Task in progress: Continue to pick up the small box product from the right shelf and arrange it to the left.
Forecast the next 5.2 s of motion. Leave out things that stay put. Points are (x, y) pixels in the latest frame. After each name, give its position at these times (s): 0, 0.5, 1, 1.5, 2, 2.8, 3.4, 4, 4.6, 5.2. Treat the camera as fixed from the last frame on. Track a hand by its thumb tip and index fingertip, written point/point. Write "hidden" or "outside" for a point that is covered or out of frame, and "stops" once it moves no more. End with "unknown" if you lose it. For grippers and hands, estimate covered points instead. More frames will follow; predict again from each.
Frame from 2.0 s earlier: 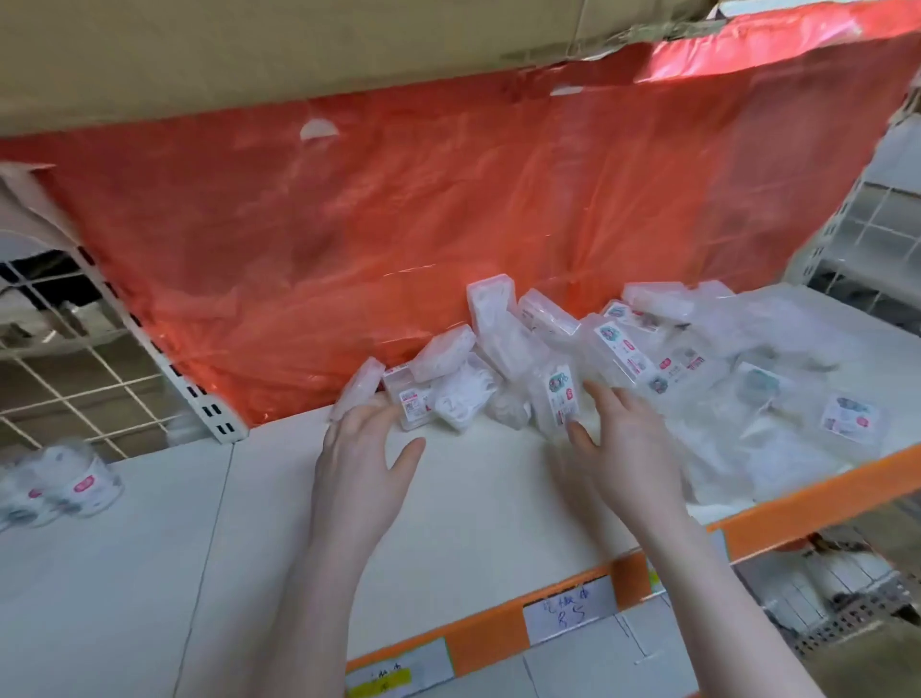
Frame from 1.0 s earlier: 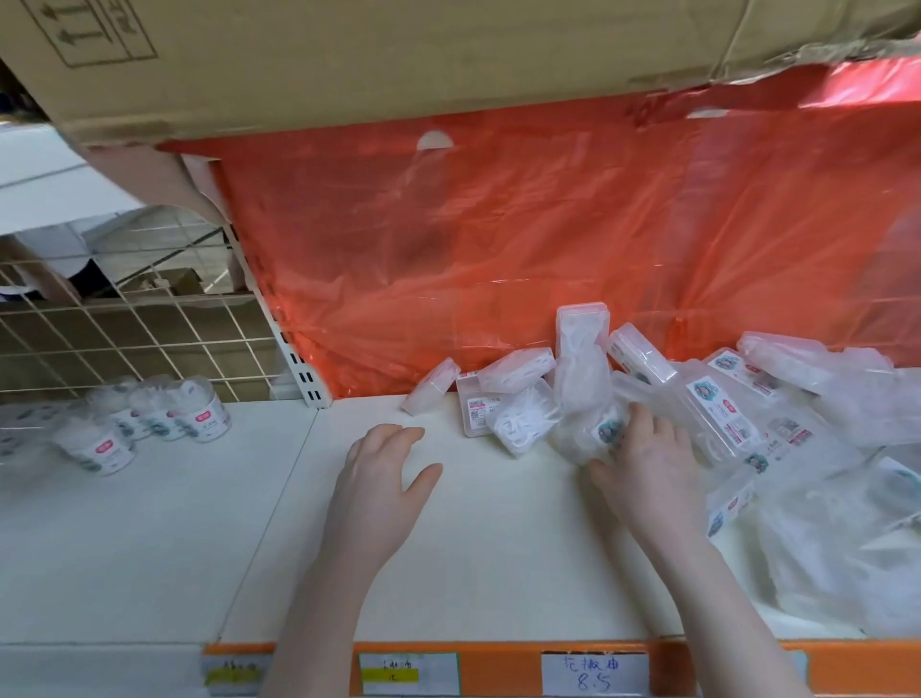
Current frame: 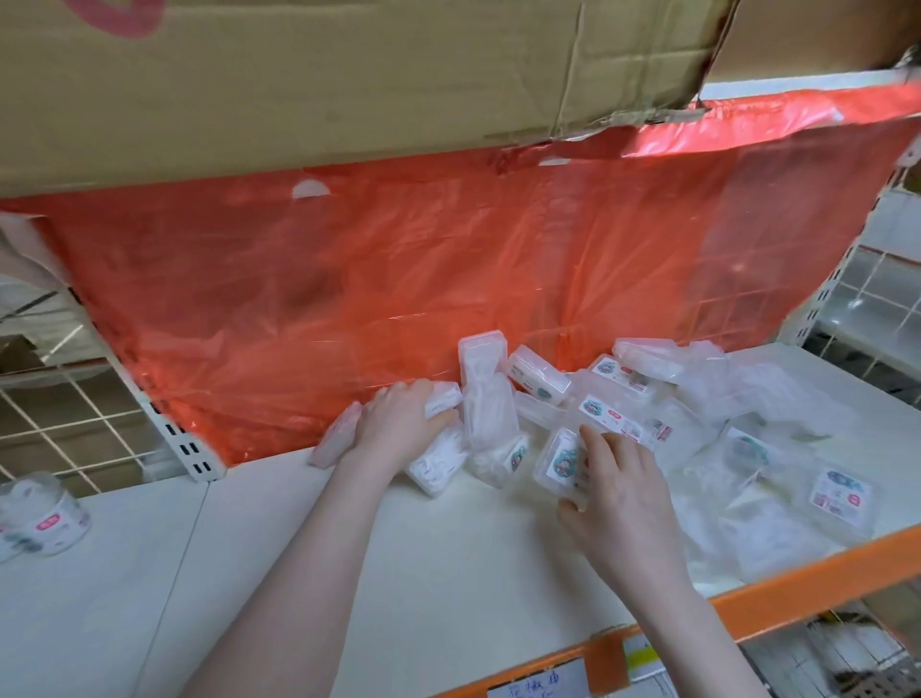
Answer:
small clear plastic box with label: (564, 463) (564, 466) (507, 496) (326, 642) outside outside outside outside outside outside
small clear plastic box with label: (436, 399) (427, 414) (317, 551) outside outside outside outside outside outside outside
left hand: (450, 406)/(428, 388) (427, 435)/(410, 407) (327, 586)/(295, 513) outside outside unknown
right hand: (582, 521)/(590, 444) (581, 521)/(586, 446) (520, 550)/(517, 466) (348, 688)/(350, 581) outside outside outside outside outside outside

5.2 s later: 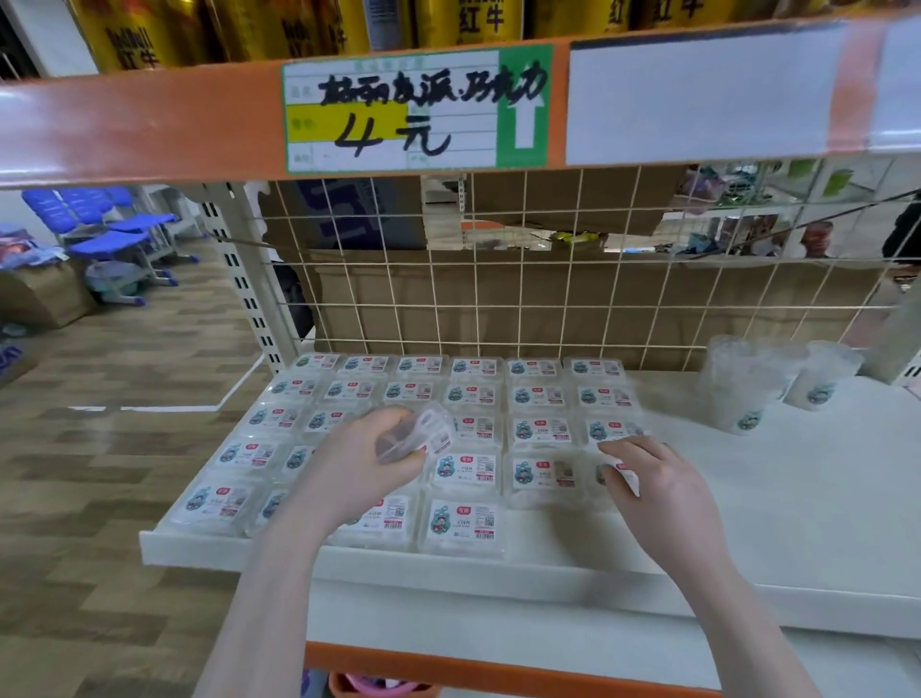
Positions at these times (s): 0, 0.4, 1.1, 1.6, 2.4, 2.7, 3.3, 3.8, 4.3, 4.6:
small clear plastic box with label: (420, 435) (461, 453) (557, 511) (566, 519) (568, 523) (564, 527) (557, 534) (546, 542) stops
left hand: (425, 450)/(426, 421) (469, 469)/(470, 443) (560, 505)/(563, 472) (563, 507)/(567, 463) (566, 537)/(574, 458) (563, 539)/(568, 466) (556, 547)/(553, 488) (545, 538)/(548, 485) (541, 536)/(538, 491) (689, 567)/(668, 504)
right hand: (609, 476)/(602, 454) (622, 477)/(616, 455) (646, 492)/(646, 470) (650, 492)/(650, 471) (649, 491)/(648, 471) (646, 494)/(642, 475) (652, 502)/(645, 483) (680, 523)/(673, 495) (797, 601)/(798, 568) outside

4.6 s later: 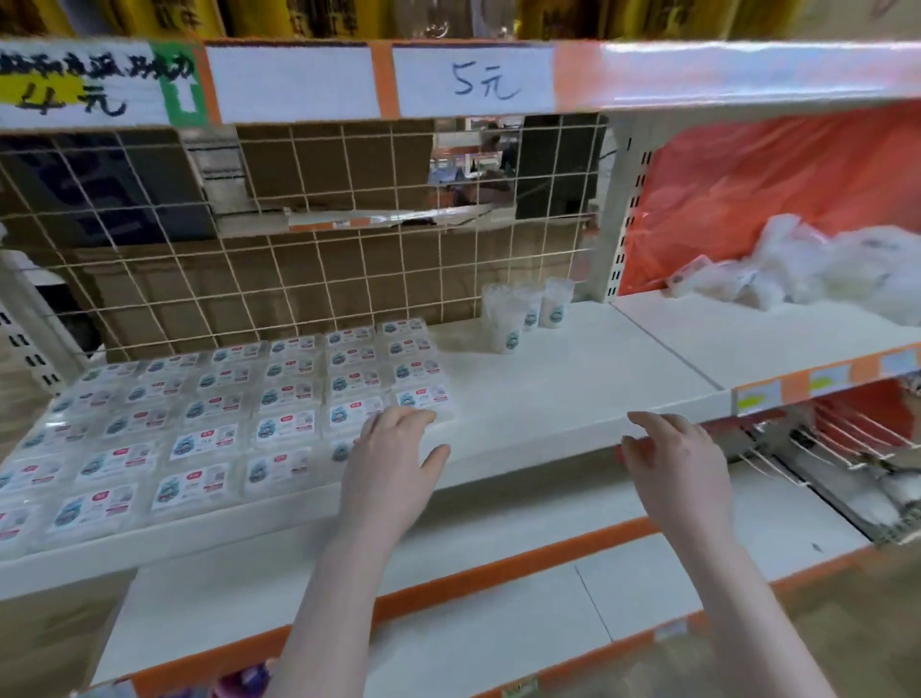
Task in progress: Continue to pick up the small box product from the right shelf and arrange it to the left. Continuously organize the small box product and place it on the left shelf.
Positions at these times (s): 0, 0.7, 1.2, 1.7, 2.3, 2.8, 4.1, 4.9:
small clear plastic box with label: hidden hidden hidden (907, 250) (896, 247) (893, 251) outside outside
small clear plastic box with label: hidden hidden (793, 262) (793, 262) (793, 262) (793, 262) (795, 251) (816, 262)
small clear box of white floss picks: hidden (767, 291) (767, 291) (767, 291) (795, 275) (808, 273) (888, 242) (888, 242)
left hand: (447, 431)/(434, 396) (790, 391)/(764, 362) (801, 303)/(784, 286) (775, 284)/(765, 273) (799, 274)/(782, 260) (791, 285)/(772, 273) (808, 263)/(784, 243) (823, 253)/(797, 250)
right hand: (633, 445)/(634, 421) outside outside (880, 301)/(879, 285) (879, 266)/(880, 252) (880, 275)/(879, 257) outside (905, 286)/(908, 251)

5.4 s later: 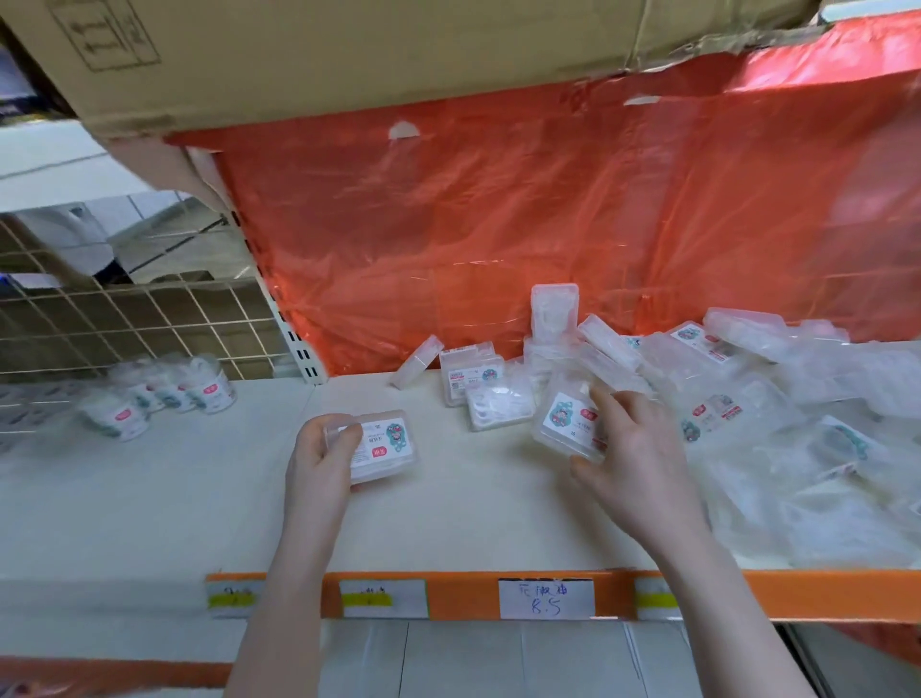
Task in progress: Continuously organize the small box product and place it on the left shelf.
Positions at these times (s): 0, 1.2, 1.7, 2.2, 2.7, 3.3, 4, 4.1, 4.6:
small clear plastic box with label: (574, 422) (101, 531) outside outside outside outside (25, 531) stops
small clear plastic box with label: (374, 446) outside outside outside outside outside outside outside outside
left hand: (350, 426)/(355, 417) outside outside outside outside outside outside outside outside
right hand: (587, 465)/(592, 394) (65, 607)/(84, 527) outside outside outside outside outside outside outside

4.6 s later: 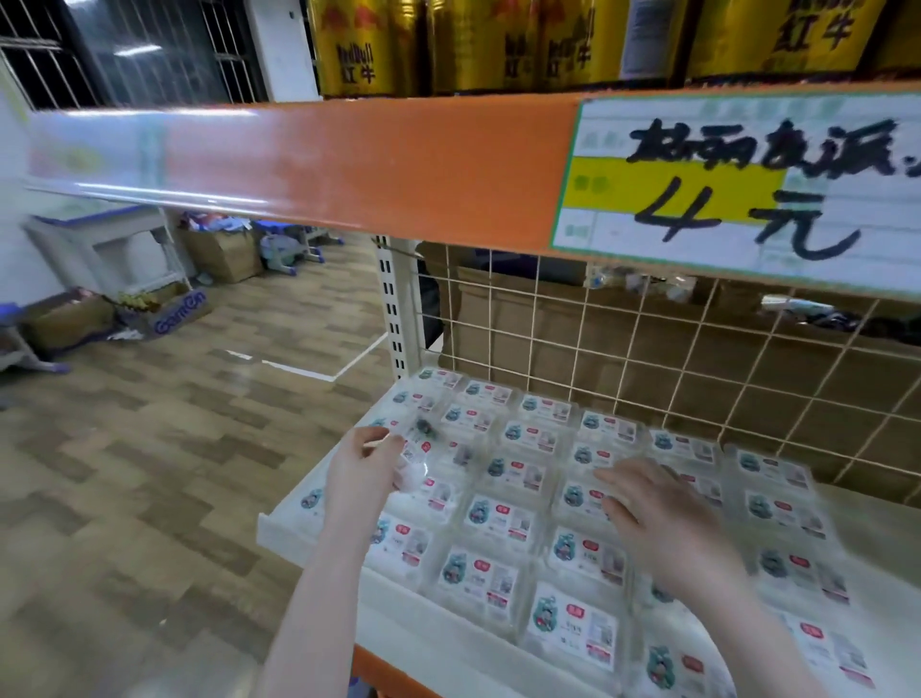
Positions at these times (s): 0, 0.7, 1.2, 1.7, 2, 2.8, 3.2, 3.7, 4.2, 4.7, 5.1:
small clear plastic box with label: (410, 452) (408, 465) (407, 469) (406, 463) (408, 460) (437, 373) stops
left hand: (398, 433)/(391, 428) (388, 446)/(381, 441) (317, 467)/(319, 459) (303, 466)/(306, 454) (304, 464)/(306, 447) (307, 452)/(307, 430) (315, 452)/(317, 433) (327, 455)/(325, 429) (337, 448)/(330, 425) (454, 490)/(435, 458) (582, 609)/(556, 546)
right hand: (601, 478)/(587, 450) (555, 491)/(549, 463) (485, 487)/(489, 467) (353, 465)/(425, 434) (371, 472)/(420, 443) (429, 390)/(434, 366) (430, 388)/(430, 354) (436, 380)/(436, 357) (478, 377)/(478, 363) (727, 520)/(717, 496) outside

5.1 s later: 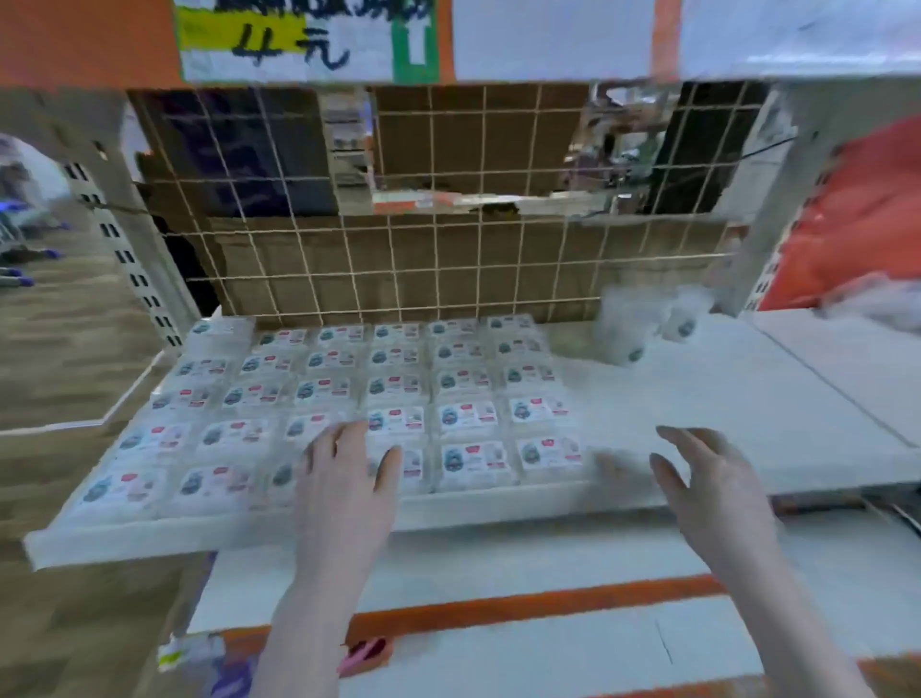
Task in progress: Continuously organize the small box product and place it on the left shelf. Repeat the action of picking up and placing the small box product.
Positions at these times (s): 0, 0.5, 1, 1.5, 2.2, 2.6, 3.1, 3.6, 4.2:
left hand: (390, 445)/(363, 416) (667, 459)/(628, 415) outside outside/(911, 312) (883, 318)/(848, 301) (894, 322)/(860, 304) (918, 325)/(885, 307) outside/(917, 307) (919, 350)/outside
right hand: (654, 460)/(658, 431) outside outside outside outside outside outside outside outside

